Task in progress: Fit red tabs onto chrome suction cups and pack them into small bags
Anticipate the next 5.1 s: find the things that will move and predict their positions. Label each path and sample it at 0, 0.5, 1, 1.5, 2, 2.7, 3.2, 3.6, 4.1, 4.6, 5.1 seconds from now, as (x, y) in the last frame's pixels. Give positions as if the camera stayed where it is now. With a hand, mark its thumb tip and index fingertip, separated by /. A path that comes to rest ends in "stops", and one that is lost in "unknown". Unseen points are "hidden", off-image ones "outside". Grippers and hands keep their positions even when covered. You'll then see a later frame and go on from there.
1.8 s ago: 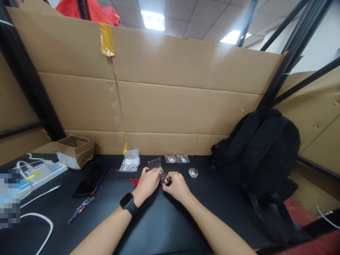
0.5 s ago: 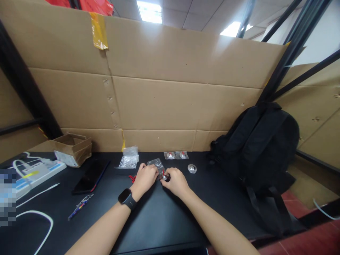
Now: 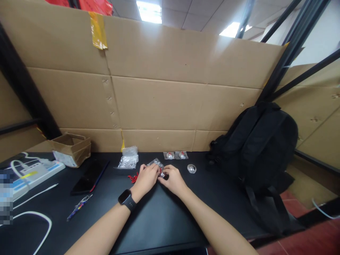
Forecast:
small clear plastic bag: (156, 165) (157, 164) (158, 165) (158, 166) (162, 171) (162, 166) (164, 174) (165, 172) (166, 175) (165, 173) (167, 168)
left hand: (159, 171)/(159, 174) (160, 171)/(161, 174) (154, 176)/(160, 175) (155, 170)/(157, 172) (158, 163)/(159, 164) (159, 170)/(161, 171) (161, 175)/(160, 178) (158, 174)/(161, 166) (163, 176)/(162, 176) (160, 178)/(161, 175) (162, 168)/(162, 175)
right hand: (161, 178)/(161, 176) (164, 173)/(165, 168) (170, 175)/(164, 171) (167, 171)/(164, 173) (169, 168)/(169, 158) (168, 166)/(167, 164) (170, 177)/(168, 172) (172, 173)/(168, 165) (175, 180)/(164, 172) (167, 175)/(165, 174) (169, 166)/(170, 174)

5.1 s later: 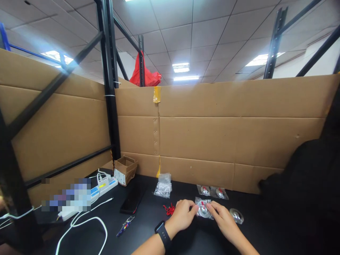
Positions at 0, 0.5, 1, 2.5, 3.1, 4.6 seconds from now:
small clear plastic bag: (204, 208) (204, 210) (203, 212) (211, 192) stops
pair of chrome suction cups with red tabs: (203, 208) (204, 210) (203, 212) (211, 192) stops
chrome suction cup: (236, 216) (236, 216) (236, 216) (235, 214) (236, 216) (203, 211)
left hand: (199, 205)/(198, 215) (202, 213)/(199, 199) (198, 213)/(198, 198) (178, 204)/(181, 207) (182, 210)/(182, 214) (200, 210)/(201, 212)
right hand: (208, 206)/(209, 217) (208, 206)/(207, 217) (206, 225)/(203, 203) (237, 216)/(232, 206) (238, 224)/(231, 209) (202, 221)/(203, 203)

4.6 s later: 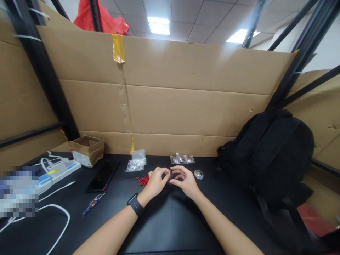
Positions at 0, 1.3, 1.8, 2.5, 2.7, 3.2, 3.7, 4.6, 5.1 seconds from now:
chrome suction cup: (172, 175) (173, 174) (171, 174) (173, 182) (175, 184) stops
chrome suction cup: (198, 174) (198, 174) (198, 174) (198, 174) (198, 174) (198, 173) (198, 174) (177, 169) (173, 171)
small red tab: (169, 175) (171, 175) (170, 174) (178, 179) (179, 180) (179, 181) (179, 181) hidden hidden
small red tab: hidden hidden hidden hidden hidden hidden (151, 182) (168, 167) (171, 171)
left hand: (169, 175)/(171, 176) (173, 176)/(173, 176) (172, 176)/(171, 175) (153, 168)/(156, 168) (151, 174)/(153, 175) (146, 175)/(151, 179) (151, 177)/(152, 182) (168, 168)/(169, 167) (171, 171)/(172, 172)
right hand: (170, 183)/(172, 169) (171, 183)/(175, 177) (171, 182)/(173, 177) (178, 178)/(177, 180) (179, 178)/(178, 178) (198, 179)/(195, 170) (200, 178)/(195, 170) (177, 174)/(179, 163) (172, 178)/(174, 165)

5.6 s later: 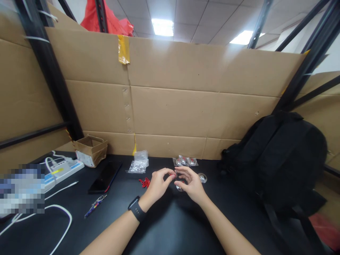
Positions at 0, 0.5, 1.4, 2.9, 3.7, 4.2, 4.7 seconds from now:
left hand: (174, 175)/(176, 176) (172, 177)/(175, 179) (174, 177)/(176, 178) (178, 179)/(177, 177) (176, 175)/(178, 176) (176, 175)/(178, 176) (177, 182)/(181, 178)
right hand: (175, 183)/(177, 168) (174, 184)/(177, 170) (175, 182)/(177, 173) (175, 186)/(178, 175) (174, 186)/(177, 180) stops

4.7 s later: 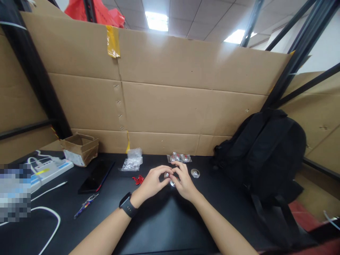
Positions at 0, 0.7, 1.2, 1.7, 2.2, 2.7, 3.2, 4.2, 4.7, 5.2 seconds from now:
chrome suction cup: (173, 183) (173, 183) (173, 182) (176, 176) stops
chrome suction cup: (167, 174) (165, 178) (165, 180) (166, 170) (163, 181) stops
small red tab: (167, 174) (167, 177) (164, 177) (164, 170) (162, 179) stops
small clear plastic bag: hidden hidden hidden hidden hidden hidden hidden (133, 159) (134, 159) (163, 169)
left hand: (170, 179)/(174, 174) (169, 178)/(169, 179) (166, 177)/(165, 181) (166, 171)/(166, 172) (165, 178)/(164, 181) (164, 178)/(164, 182) (144, 167)/(142, 163) (135, 160)/(136, 160) (135, 160)/(132, 154) (165, 178)/(170, 167)
right hand: (172, 176)/(169, 175) (175, 176)/(173, 173) (176, 180)/(174, 182) (178, 174)/(178, 175) stops

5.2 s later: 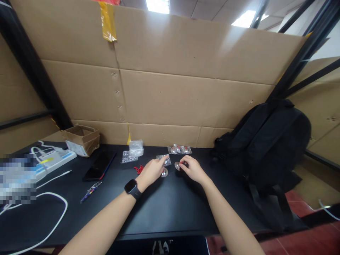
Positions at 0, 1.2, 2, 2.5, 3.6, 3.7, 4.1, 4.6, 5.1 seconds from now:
chrome suction cup: (178, 166) (173, 164) (181, 159) (179, 169) (169, 169) (170, 169) (170, 169) (168, 165) (171, 167)
chrome suction cup: (164, 172) (170, 164) (180, 159) (177, 169) (168, 170) (169, 169) (169, 170) (166, 165) (170, 168)
small red tab: (164, 171) (168, 163) hidden hidden hidden hidden hidden hidden hidden
small clear plastic bag: (164, 160) (167, 169) (166, 165) (167, 164) (166, 164) (168, 166) (169, 167) (168, 162) (170, 165)
left hand: (165, 168)/(171, 158) (170, 163)/(171, 164) (168, 178)/(172, 172) (169, 180)/(175, 174) (166, 179)/(174, 177) (165, 178)/(172, 178) (164, 175)/(169, 167) (163, 164)/(162, 167) (168, 167)/(169, 166)
right hand: (180, 164)/(180, 166) (175, 162)/(175, 161) (179, 164)/(182, 157) (177, 172)/(176, 168) (172, 166)/(172, 159) (171, 164)/(171, 158) (177, 163)/(172, 161) (173, 163)/(172, 165) (174, 166)/(171, 164)

